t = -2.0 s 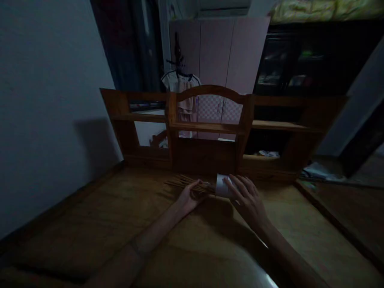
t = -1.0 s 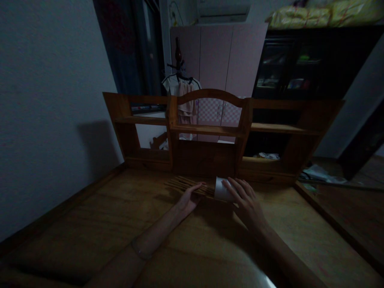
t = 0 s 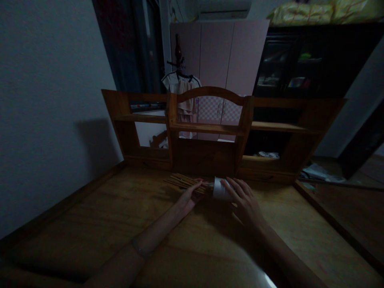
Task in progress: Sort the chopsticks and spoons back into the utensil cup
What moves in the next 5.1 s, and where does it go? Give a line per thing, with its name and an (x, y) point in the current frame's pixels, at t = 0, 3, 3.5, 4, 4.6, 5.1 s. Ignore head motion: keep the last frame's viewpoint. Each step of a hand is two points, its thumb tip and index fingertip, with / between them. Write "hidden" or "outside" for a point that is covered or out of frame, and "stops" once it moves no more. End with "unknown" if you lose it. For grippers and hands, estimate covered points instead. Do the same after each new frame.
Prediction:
bundle of chopsticks and spoons: (190, 186) (189, 188) (190, 190) (192, 193) stops
left hand: (201, 183)/(201, 180) (190, 179)/(192, 178) (192, 179)/(193, 179) (194, 182)/(195, 181) (195, 182)/(199, 181) unknown
right hand: (234, 200)/(224, 182) (235, 198)/(231, 179) stops

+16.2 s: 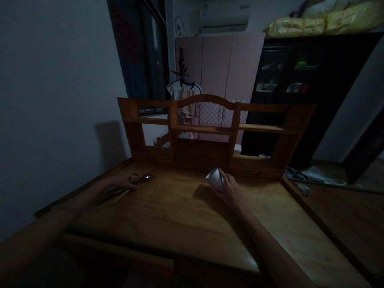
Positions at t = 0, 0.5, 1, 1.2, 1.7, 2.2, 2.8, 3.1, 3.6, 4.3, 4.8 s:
metal utensil cup: (216, 181) (215, 181) (215, 180) (214, 181) (217, 179) (188, 160) (163, 167) (164, 168) (164, 165) stops
right hand: (215, 188)/(220, 170) (215, 188)/(220, 170) (214, 189)/(220, 169) (213, 189)/(221, 169) (217, 188)/(233, 167) (217, 184)/(232, 167) (221, 183)/(230, 166) stops

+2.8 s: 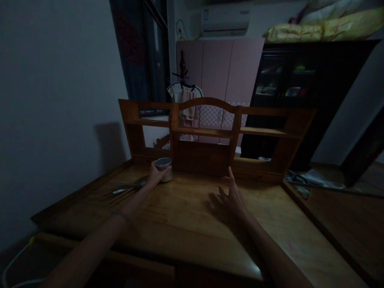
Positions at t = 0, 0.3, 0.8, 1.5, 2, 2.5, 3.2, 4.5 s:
left hand: (170, 168)/(158, 161) (170, 168)/(160, 161) (170, 168)/(159, 157) (167, 167)/(158, 157) (167, 169)/(157, 156) (195, 177)/(193, 182) (188, 184)/(186, 188) unknown
right hand: (222, 187)/(232, 170) (222, 187)/(232, 170) (222, 187)/(231, 170) (222, 187)/(230, 170) (223, 187)/(230, 170) (222, 187)/(220, 182) (223, 188)/(228, 198) (228, 184)/(231, 196)

